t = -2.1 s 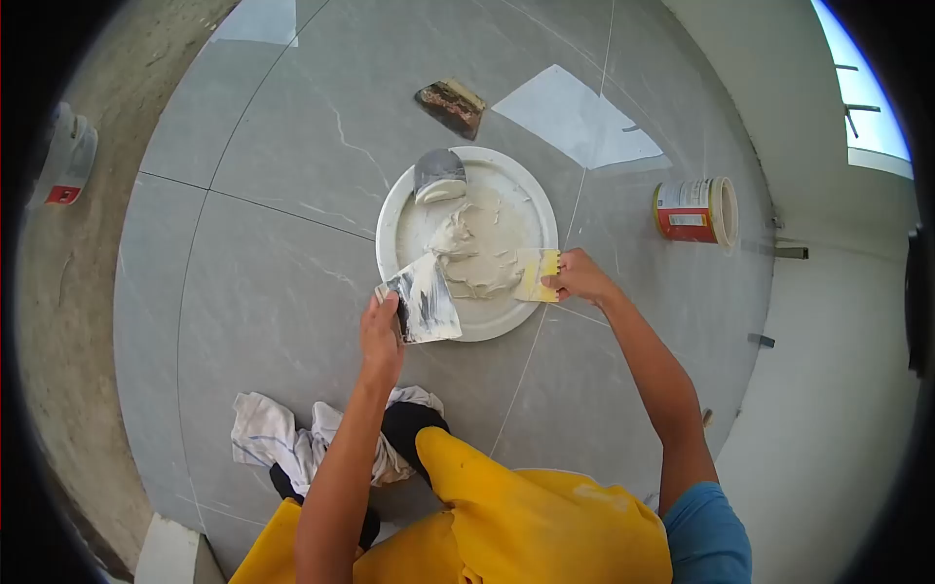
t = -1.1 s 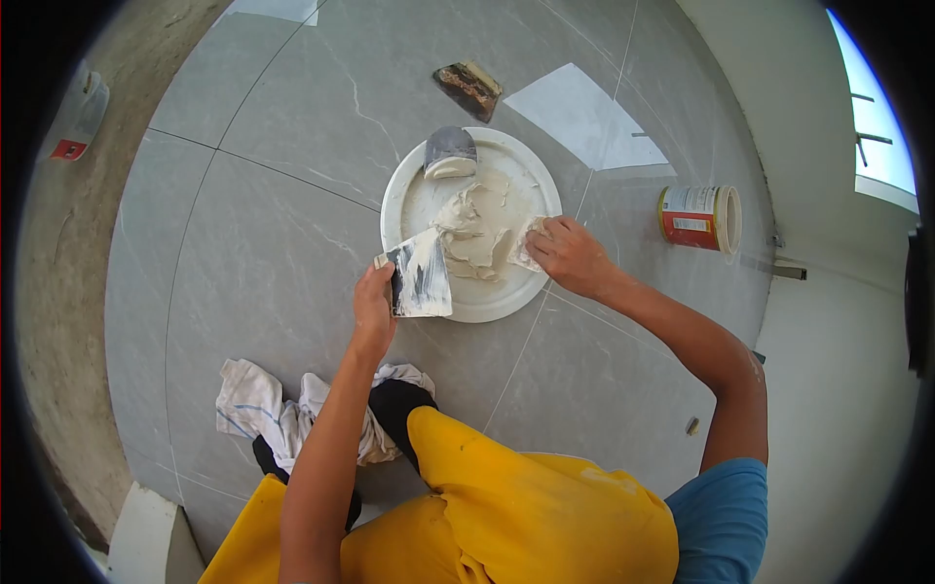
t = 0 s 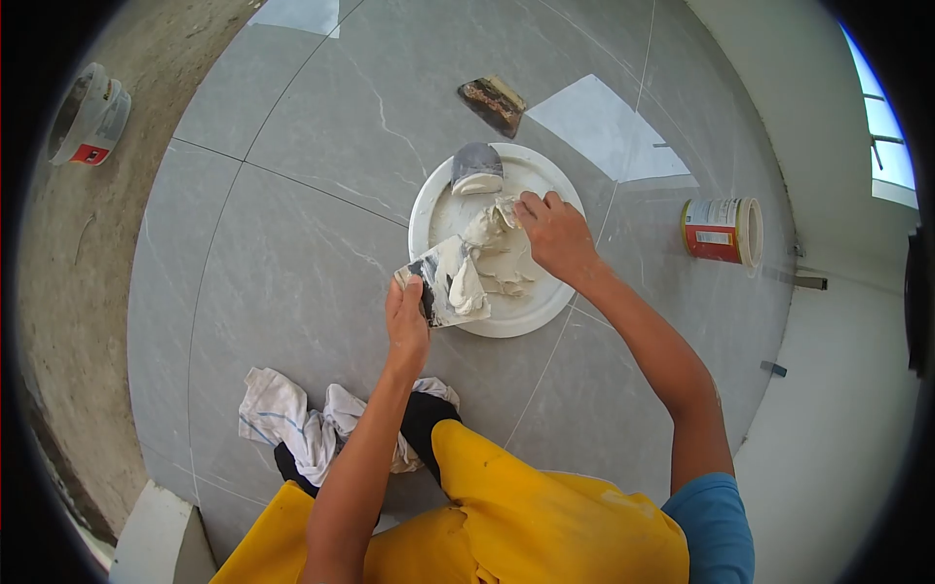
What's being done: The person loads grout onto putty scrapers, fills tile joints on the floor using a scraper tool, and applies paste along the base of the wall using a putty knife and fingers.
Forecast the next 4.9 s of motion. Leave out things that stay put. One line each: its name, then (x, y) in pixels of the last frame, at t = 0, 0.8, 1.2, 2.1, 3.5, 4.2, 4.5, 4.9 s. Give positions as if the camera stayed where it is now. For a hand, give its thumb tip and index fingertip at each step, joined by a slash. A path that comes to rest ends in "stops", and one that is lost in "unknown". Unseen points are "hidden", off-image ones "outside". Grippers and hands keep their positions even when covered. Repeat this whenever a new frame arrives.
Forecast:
wide metal putty scraper: (446, 285) (420, 269) (231, 434) (136, 312) (415, 122) (423, 137) (308, 167) (117, 383)
yellow plastic scraper: (511, 212) (550, 259) (540, 254) (540, 254) (540, 254) (540, 254) hidden hidden
gray rubber grout spreader: (476, 168) (476, 168) (476, 168) (352, 206) (504, 129) (498, 138) (385, 140) (162, 310)
left hand: (413, 277)/(422, 266) (379, 242)/(398, 242) (198, 418)/(215, 419) (144, 347)/(157, 324) (189, 178)/(183, 143) (177, 291)/(167, 254) (125, 282)/(121, 262) (131, 437)/(130, 420)
right hand: (537, 224)/(528, 214) (560, 284)/(560, 254) (483, 162)/(458, 124) (307, 290)/(306, 241) (473, 142)/(463, 122) (480, 145)/(466, 130) (356, 175)/(343, 155) (147, 377)/(139, 362)

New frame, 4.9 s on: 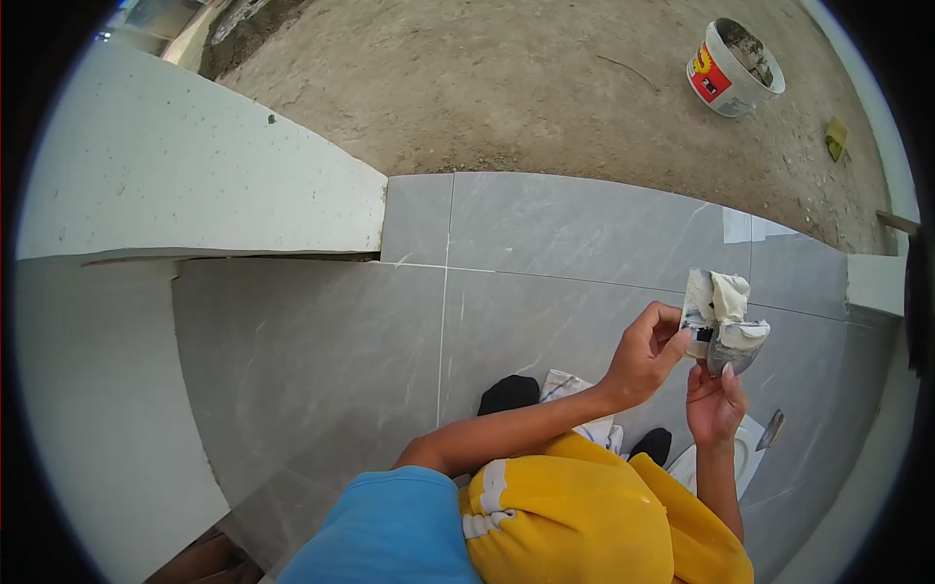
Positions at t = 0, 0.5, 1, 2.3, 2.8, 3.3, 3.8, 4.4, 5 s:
wide metal putty scraper: (710, 310) (509, 280) (459, 287) (415, 303) (423, 311) (380, 321) stops
gray rubber grout spreader: (736, 346) (663, 317) (515, 294) (678, 288) (605, 333) (514, 272) (531, 295) (535, 283) (618, 292)
left hand: (690, 342)/(687, 326) (467, 269)/(487, 259) (425, 269)/(444, 270) (399, 280)/(413, 287) (407, 285)/(426, 283) (355, 309)/(371, 303) (350, 307)/(363, 297) stops
right hand: (731, 368)/(726, 344) (678, 337)/(664, 295) (544, 288)/(507, 286) (701, 294)/(676, 267) (630, 330)/(603, 326) (527, 285)/(522, 271) (539, 317)/(530, 295) (547, 291)/(544, 282) (630, 306)/(617, 296)

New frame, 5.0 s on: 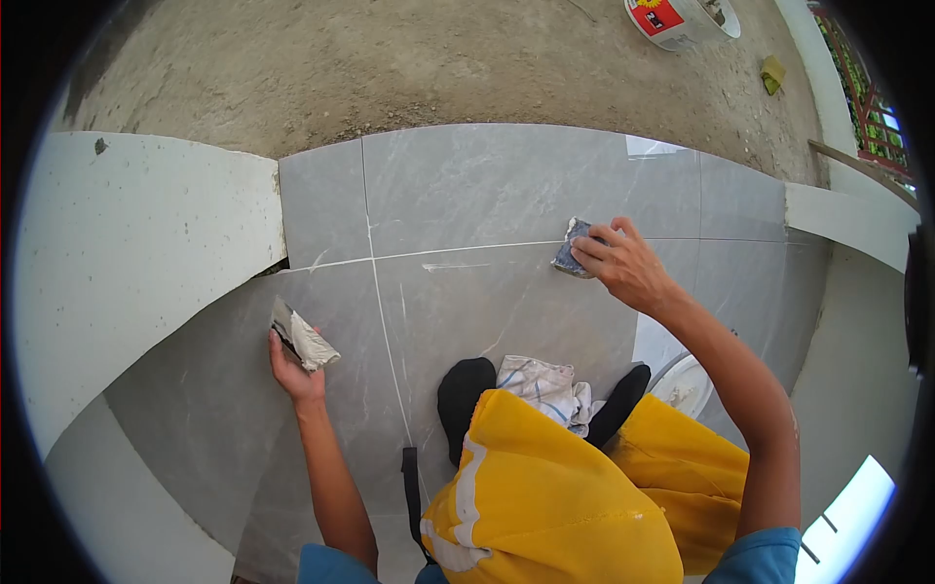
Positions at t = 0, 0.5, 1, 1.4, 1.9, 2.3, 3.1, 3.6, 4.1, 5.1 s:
wide metal putty scraper: (302, 336) (299, 337) (290, 338) (292, 337) (291, 335) (284, 335) (282, 336) (285, 337) (292, 336) (282, 358)
gray rubber grout spreader: (576, 248) (602, 269) (646, 260) (696, 244) (475, 257) (700, 244) (706, 239) (703, 230) (721, 241) (400, 225)
left hand: (271, 335)/(280, 314) (271, 332)/(277, 312) (267, 338)/(276, 316) (269, 330)/(278, 310) (268, 330)/(277, 308) (267, 331)/(276, 311) (267, 327)/(279, 314) (269, 332)/(280, 316) (269, 330)/(277, 310) (251, 362)/(259, 344)
right hand: (593, 264)/(577, 254) (622, 291)/(615, 270) (666, 275)/(660, 259) (690, 259)/(691, 252) (477, 289)/(486, 279) (704, 261)/(702, 247) (709, 260)/(712, 244) (703, 244)/(704, 238) (721, 249)/(723, 254) (421, 238)/(424, 227)

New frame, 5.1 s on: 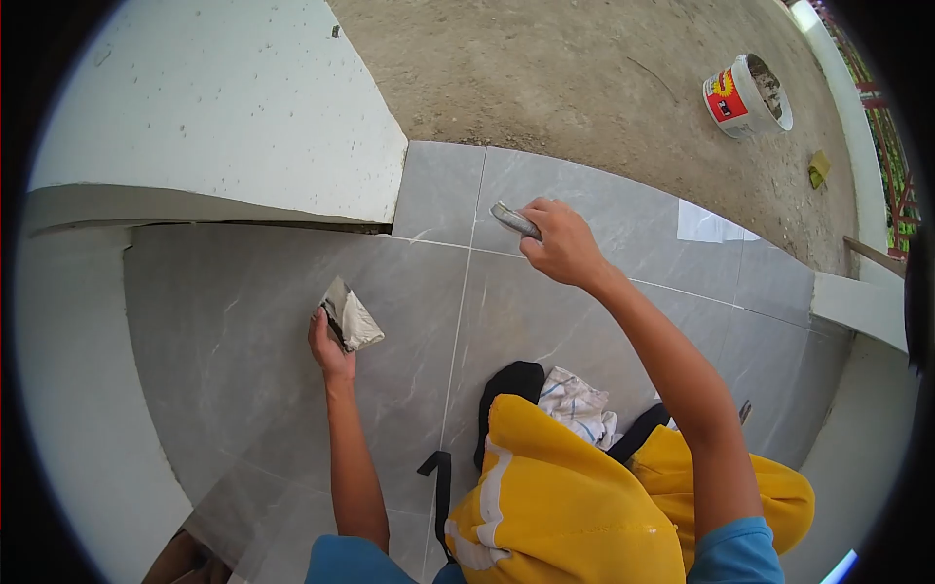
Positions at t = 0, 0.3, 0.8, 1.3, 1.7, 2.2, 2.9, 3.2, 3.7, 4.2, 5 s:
gray rubber grout spreader: (514, 220) (480, 207) (486, 163) (499, 177) (488, 155) (493, 152) (471, 150) (498, 152) (477, 216) (464, 190) (456, 295)
right hand: (531, 235)/(532, 229) (501, 214)/(491, 210) (512, 174)/(509, 172) (522, 197)/(528, 195) (488, 181)/(498, 171) (507, 175)/(505, 156) (462, 173)/(478, 160) (475, 182)/(489, 166) (485, 241)/(489, 218) (476, 210)/(474, 192) (472, 305)/(470, 285)

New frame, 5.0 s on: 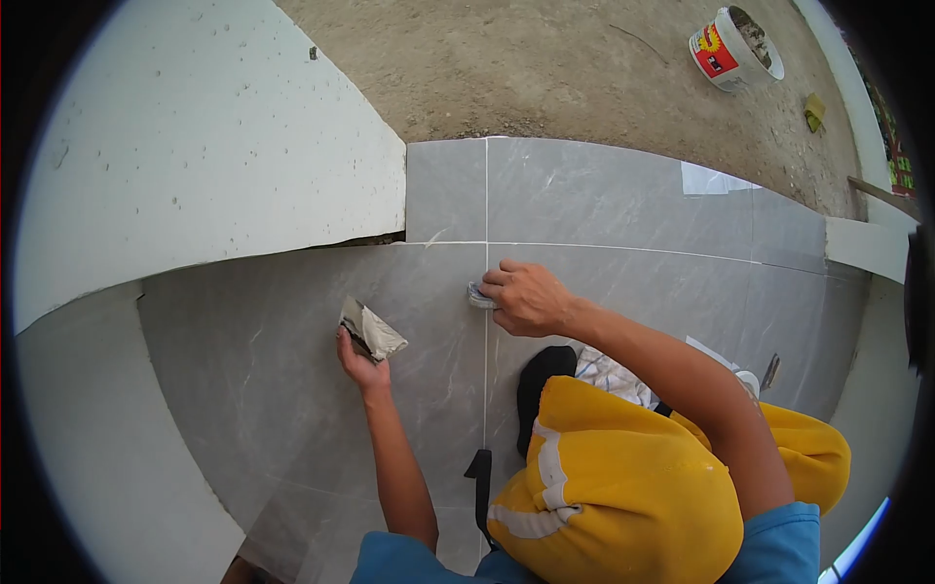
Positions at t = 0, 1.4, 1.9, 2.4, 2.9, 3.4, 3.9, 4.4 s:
wide metal putty scraper: (371, 331) (654, 246) (813, 255) (754, 215) (746, 216) (756, 213) stops
gray rubber grout spreader: (481, 295) (757, 193) (783, 229) (759, 169) (779, 195) (776, 263) (775, 257) (776, 215)
left hand: (339, 329)/(349, 314) (651, 202)/(638, 202) (813, 184)/(794, 189) (751, 170)/(740, 177) (735, 168)/(736, 181) (750, 169)/(745, 174) stops
right hand: (499, 302)/(493, 282) (762, 208)/(764, 205) (785, 249)/(783, 236) (774, 178)/(764, 173) (788, 211)/(783, 199) (787, 276)/(783, 268) (779, 273)/(779, 263) (780, 230)/(779, 223)

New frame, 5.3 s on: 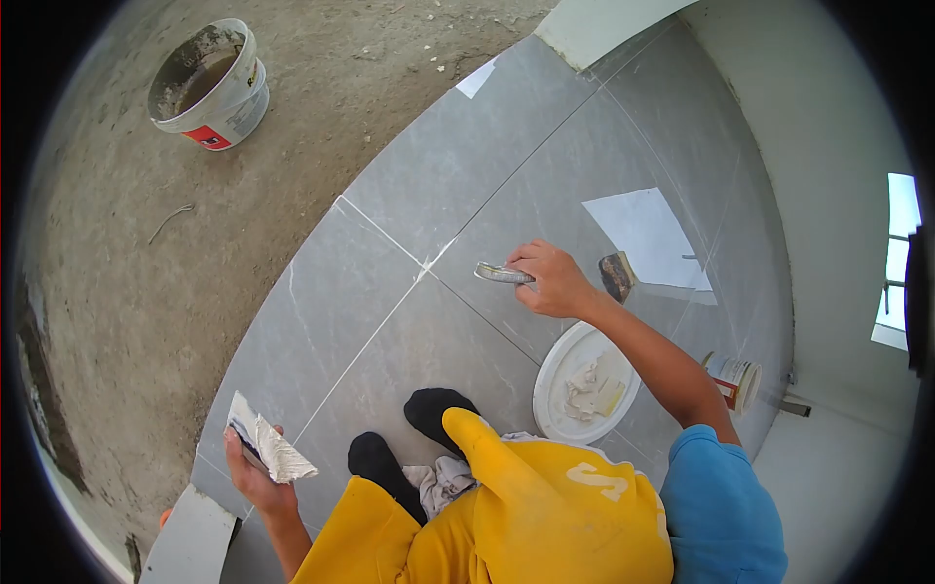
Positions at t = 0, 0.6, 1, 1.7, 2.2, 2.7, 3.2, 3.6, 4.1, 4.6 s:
wide metal putty scraper: (266, 444) (291, 376) (329, 335) (174, 360) (148, 383) (153, 380) (140, 387) (135, 387) (134, 394) (197, 291)
gray rubber grout spreader: (503, 273) (540, 288) (421, 347) (483, 208) (526, 184) (426, 289) (534, 178) (544, 141) (549, 125) (500, 252)
left hand: (224, 438)/(236, 419) (246, 336)/(264, 346) (286, 296)/(301, 306) (147, 341)/(164, 329) (119, 366)/(132, 346) (123, 365)/(139, 342) (119, 376)/(130, 360) (115, 377)/(125, 364) (111, 385)/(124, 365) (146, 255)/(169, 246)
right hand: (523, 287)/(512, 272) (548, 309)/(537, 282) (454, 347)/(415, 342) (504, 218)/(490, 205) (550, 194)/(539, 180) (452, 302)/(446, 293) (556, 182)/(542, 172) (565, 152)/(558, 146) (555, 140)/(557, 137) (510, 254)/(499, 265)

